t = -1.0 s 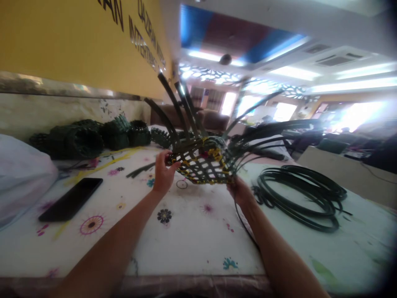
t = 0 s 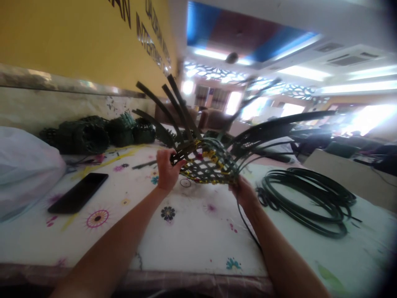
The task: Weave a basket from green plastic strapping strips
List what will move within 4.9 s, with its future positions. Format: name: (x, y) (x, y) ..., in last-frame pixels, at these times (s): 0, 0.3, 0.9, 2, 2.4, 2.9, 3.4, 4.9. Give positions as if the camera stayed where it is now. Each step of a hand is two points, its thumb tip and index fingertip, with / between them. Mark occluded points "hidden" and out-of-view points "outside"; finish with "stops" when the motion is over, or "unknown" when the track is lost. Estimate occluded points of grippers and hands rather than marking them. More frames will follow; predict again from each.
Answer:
partly woven green basket with yellow ties: (206, 161) (205, 161) (207, 161) (209, 169) (208, 171) stops
left hand: (187, 159)/(177, 155) (188, 159)/(177, 150) (184, 160)/(177, 149) (184, 168)/(182, 167) (189, 171)/(186, 172) (188, 174)/(184, 175) (188, 173)/(185, 173) (185, 172)/(183, 168)

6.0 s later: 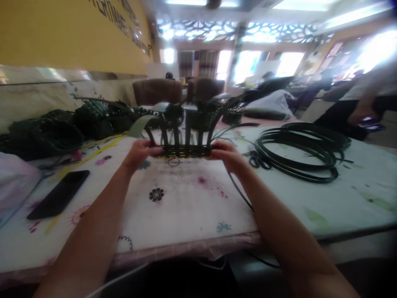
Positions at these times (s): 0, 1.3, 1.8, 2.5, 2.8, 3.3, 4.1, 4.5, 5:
partly woven green basket with yellow ties: (184, 147) (182, 150) (186, 150) (177, 169) stops
left hand: (162, 150)/(161, 147) (156, 152)/(158, 148) (163, 154)/(164, 152) (149, 183)/(154, 187) (151, 187)/(154, 187) (145, 165)/(154, 162) (204, 175)/(210, 171) (198, 154)/(203, 151) (201, 152)/(202, 155)

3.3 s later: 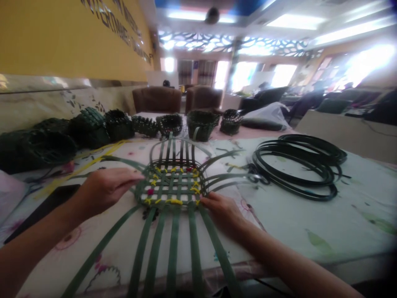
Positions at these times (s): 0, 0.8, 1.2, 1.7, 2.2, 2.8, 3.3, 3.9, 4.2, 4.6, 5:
left hand: (139, 185)/(148, 181) (201, 192)/(207, 187) (196, 167)/(200, 165) (199, 165)/(200, 168) (197, 166)/(200, 168) (148, 185)/(155, 182) (164, 176)/(157, 159) (167, 174)/(154, 156) (167, 173)/(160, 154) (169, 174)/(167, 159) (201, 173)/(201, 156)

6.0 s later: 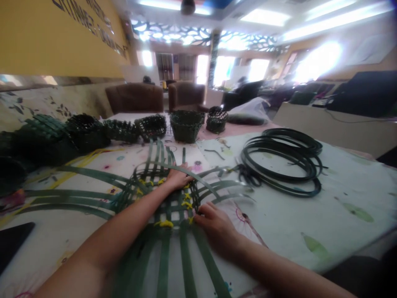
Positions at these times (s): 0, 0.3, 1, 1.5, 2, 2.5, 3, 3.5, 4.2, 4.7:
left hand: (195, 177)/(192, 170) (196, 176)/(192, 170) (201, 183)/(194, 170) (201, 180)/(193, 168) (200, 179)/(195, 167) (190, 173)/(190, 163) (185, 171)/(187, 160) (186, 173)/(187, 166) (164, 173)/(167, 163) (158, 168)/(164, 163)
right hand: (198, 220)/(195, 225) (195, 221)/(191, 222) (199, 222)/(192, 223) (189, 208)/(197, 185) (189, 202)/(196, 180) (189, 201)/(194, 183) (189, 201)/(196, 182) (180, 193)/(186, 171) (176, 191)/(180, 171) (176, 191)/(180, 172)

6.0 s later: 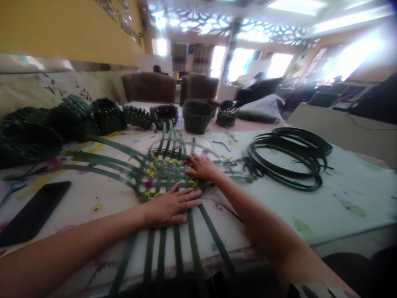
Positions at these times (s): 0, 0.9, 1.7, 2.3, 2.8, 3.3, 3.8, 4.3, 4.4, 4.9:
left hand: (189, 222)/(204, 202) (211, 218)/(216, 188) (186, 188)/(179, 169) (162, 197)/(158, 177) (163, 172)/(162, 159) (157, 170)/(152, 156) (154, 168)/(152, 157) (154, 172)/(157, 164) (151, 177)/(157, 169) (132, 208)/(146, 198)
right hand: (185, 171)/(189, 156) (185, 171)/(189, 156) (186, 171)/(189, 156) (186, 171)/(190, 156) (186, 172)/(190, 156) (186, 172)/(189, 157) (186, 172)/(189, 157) (199, 161)/(195, 154) (211, 170)/(205, 164) (207, 204)/(193, 199)

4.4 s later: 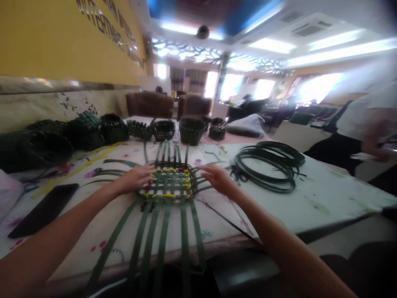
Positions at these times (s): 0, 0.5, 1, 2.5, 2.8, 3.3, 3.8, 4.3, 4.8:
left hand: (152, 178)/(156, 173) (135, 204)/(146, 196) (138, 198)/(143, 199) (142, 198)/(149, 197) (174, 190)/(179, 186) (151, 200)/(163, 200) outside (168, 199)/(171, 191) (174, 195)/(178, 194)
right hand: (201, 172)/(196, 168) (197, 201)/(186, 198) (200, 199)/(187, 196) (191, 201)/(187, 204) (191, 202)/(185, 202) (192, 200)/(186, 202) (183, 194)/(178, 196) (182, 194)/(178, 196) (186, 193)/(181, 194)

